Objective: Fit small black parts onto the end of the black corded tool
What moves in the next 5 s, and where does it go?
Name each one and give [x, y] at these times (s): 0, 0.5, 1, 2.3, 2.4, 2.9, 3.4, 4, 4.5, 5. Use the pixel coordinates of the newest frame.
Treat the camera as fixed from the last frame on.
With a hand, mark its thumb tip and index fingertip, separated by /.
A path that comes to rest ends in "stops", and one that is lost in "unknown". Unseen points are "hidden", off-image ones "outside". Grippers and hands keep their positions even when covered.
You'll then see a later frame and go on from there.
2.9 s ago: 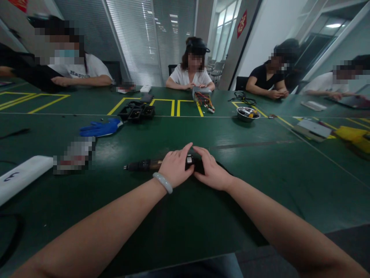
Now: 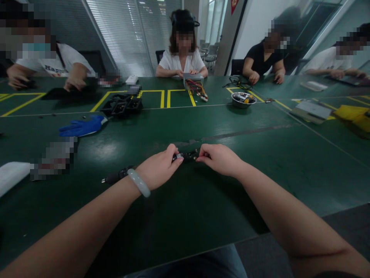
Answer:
left hand: [182, 161]/[178, 156] [190, 165]/[191, 157] [189, 164]/[190, 160] [190, 164]/[190, 160] [190, 164]/[190, 161] [188, 163]/[189, 161] [187, 163]/[188, 162] [188, 162]/[187, 161] [189, 162]/[188, 160] [202, 193]/[202, 189]
right hand: [199, 160]/[202, 159] [199, 167]/[203, 165] [200, 166]/[202, 164] [196, 161]/[198, 160] [196, 161]/[198, 160] [194, 160]/[196, 160] [194, 159]/[196, 159] [194, 159]/[196, 159] [196, 157]/[188, 151] [194, 157]/[188, 157]

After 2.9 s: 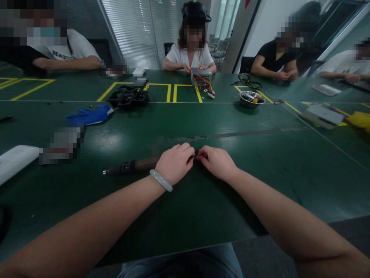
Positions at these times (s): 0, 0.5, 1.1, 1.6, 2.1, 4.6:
black corded electric screwdriver: [149, 164] [149, 163] [150, 164] [150, 163] [151, 164] [295, 136]
left hand: [192, 159]/[193, 157] [192, 159]/[192, 158] [193, 158]/[192, 157] [193, 159]/[192, 156] [205, 189]/[206, 186] [204, 206]/[206, 202]
right hand: [198, 157]/[200, 157] [199, 155]/[200, 156] [199, 155]/[200, 156] [200, 154]/[193, 147] [198, 153]/[192, 153] [300, 143]/[318, 146]

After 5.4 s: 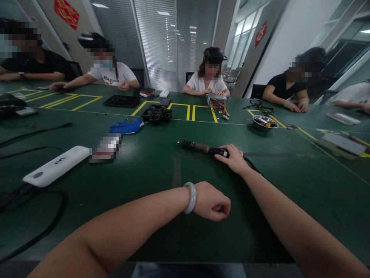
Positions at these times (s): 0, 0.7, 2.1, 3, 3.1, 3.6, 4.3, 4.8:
black corded electric screwdriver: [206, 149] [190, 158] [176, 165] stops
left hand: [224, 219]/[226, 216] [219, 187]/[225, 183] [201, 162]/[196, 162] [208, 169]/[209, 164] stops
right hand: [217, 156]/[220, 150] [213, 162]/[213, 148] [235, 157]/[229, 154] [215, 173]/[218, 173] [216, 172]/[218, 172] [212, 171]/[214, 171] stops

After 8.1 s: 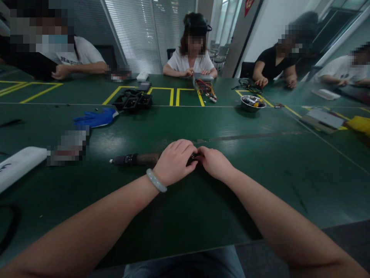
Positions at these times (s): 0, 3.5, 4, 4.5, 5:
black corded electric screwdriver: [154, 159] [269, 134] [194, 137] [152, 163] [148, 157]
left hand: [196, 162]/[196, 156] [199, 195]/[199, 191] [201, 185]/[206, 178] [196, 156]/[197, 139] [185, 147]/[188, 140]
right hand: [198, 156]/[195, 155] [280, 142]/[288, 138] [213, 145]/[209, 134] [190, 166]/[186, 146] [206, 159]/[207, 158]

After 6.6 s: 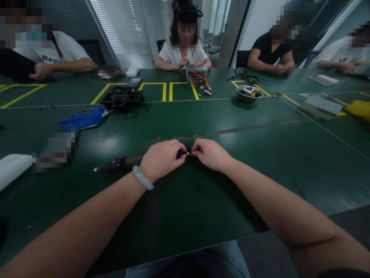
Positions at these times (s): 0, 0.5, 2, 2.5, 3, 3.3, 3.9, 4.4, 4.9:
black corded electric screwdriver: [141, 161] [140, 161] [141, 161] [141, 161] [181, 143] [247, 130] [284, 130] stops
left hand: [185, 156]/[185, 152] [185, 155]/[184, 151] [186, 157]/[185, 155] [199, 195]/[191, 191] [197, 199]/[190, 191] stops
right hand: [193, 152]/[194, 152] [192, 151]/[194, 151] [191, 150]/[186, 146] [191, 149]/[186, 149] [218, 135]/[214, 134] [280, 139]/[279, 138] [314, 153]/[318, 147] [312, 154]/[318, 147] [315, 150]/[319, 148]

